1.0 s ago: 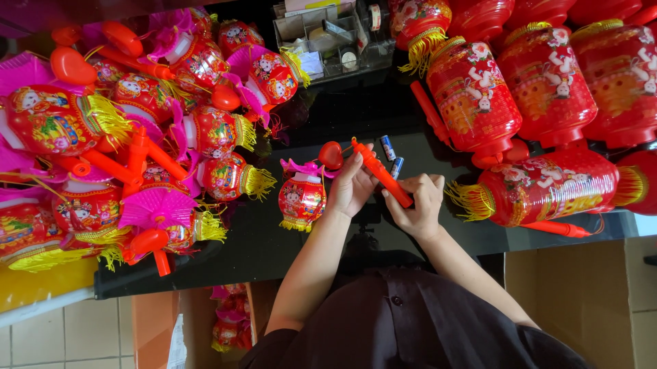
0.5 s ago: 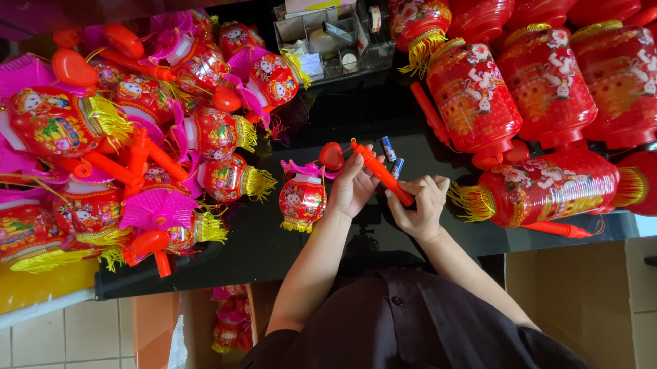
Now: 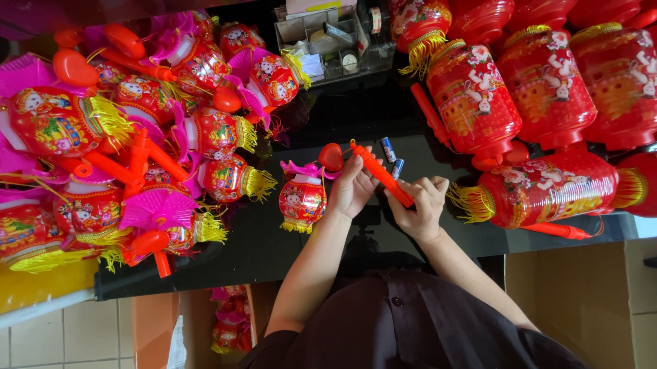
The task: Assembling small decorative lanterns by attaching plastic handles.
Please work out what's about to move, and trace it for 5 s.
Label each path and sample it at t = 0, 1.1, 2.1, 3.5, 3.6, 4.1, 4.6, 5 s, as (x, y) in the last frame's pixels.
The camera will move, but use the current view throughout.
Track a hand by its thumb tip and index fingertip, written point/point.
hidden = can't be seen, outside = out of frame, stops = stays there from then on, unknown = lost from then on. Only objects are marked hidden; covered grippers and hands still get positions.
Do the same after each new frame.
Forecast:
small red lantern with pink top and yellow tassel: (303, 200) (303, 200) (303, 200) (368, 202) (384, 202) (381, 211) (353, 194) (357, 196)
red plastic lantern handle: (383, 176) (383, 178) (380, 175) (412, 204) (419, 196) (437, 167) (397, 187) (396, 193)
left hand: (359, 160)/(368, 149) (361, 160)/(369, 149) (365, 166)/(368, 155) (351, 267)/(323, 171) (372, 272)/(347, 179) (390, 252)/(368, 188) (350, 216)/(339, 183) (372, 231)/(346, 176)
right hand: (382, 191)/(397, 184) (382, 190)/(396, 183) (391, 191)/(396, 193) (424, 225)/(416, 196) (434, 221)/(425, 196) (448, 185)/(428, 183) (404, 195)/(382, 205) (399, 197)/(378, 196)

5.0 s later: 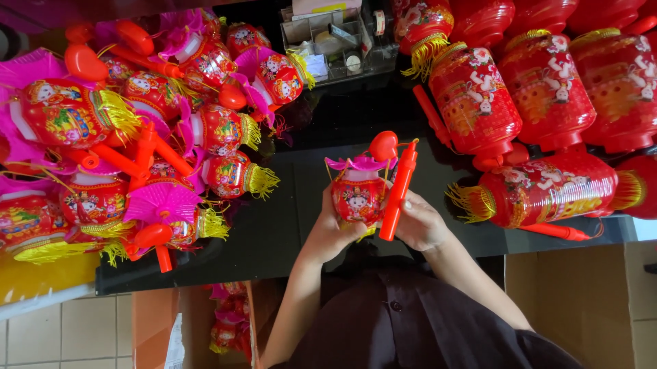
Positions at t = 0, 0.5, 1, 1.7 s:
small red lantern with pink top and yellow tassel: (359, 195) (370, 186) (376, 176) (380, 172)
red plastic lantern handle: (398, 192) (414, 183) (425, 175) (429, 171)
left hand: (374, 229)/(349, 176) (375, 226)/(363, 206) (347, 245)/(350, 219) (337, 238)/(352, 226)
right hand: (401, 195)/(381, 195) (419, 188)/(397, 184) (431, 184)/(411, 184) (433, 178)/(412, 178)

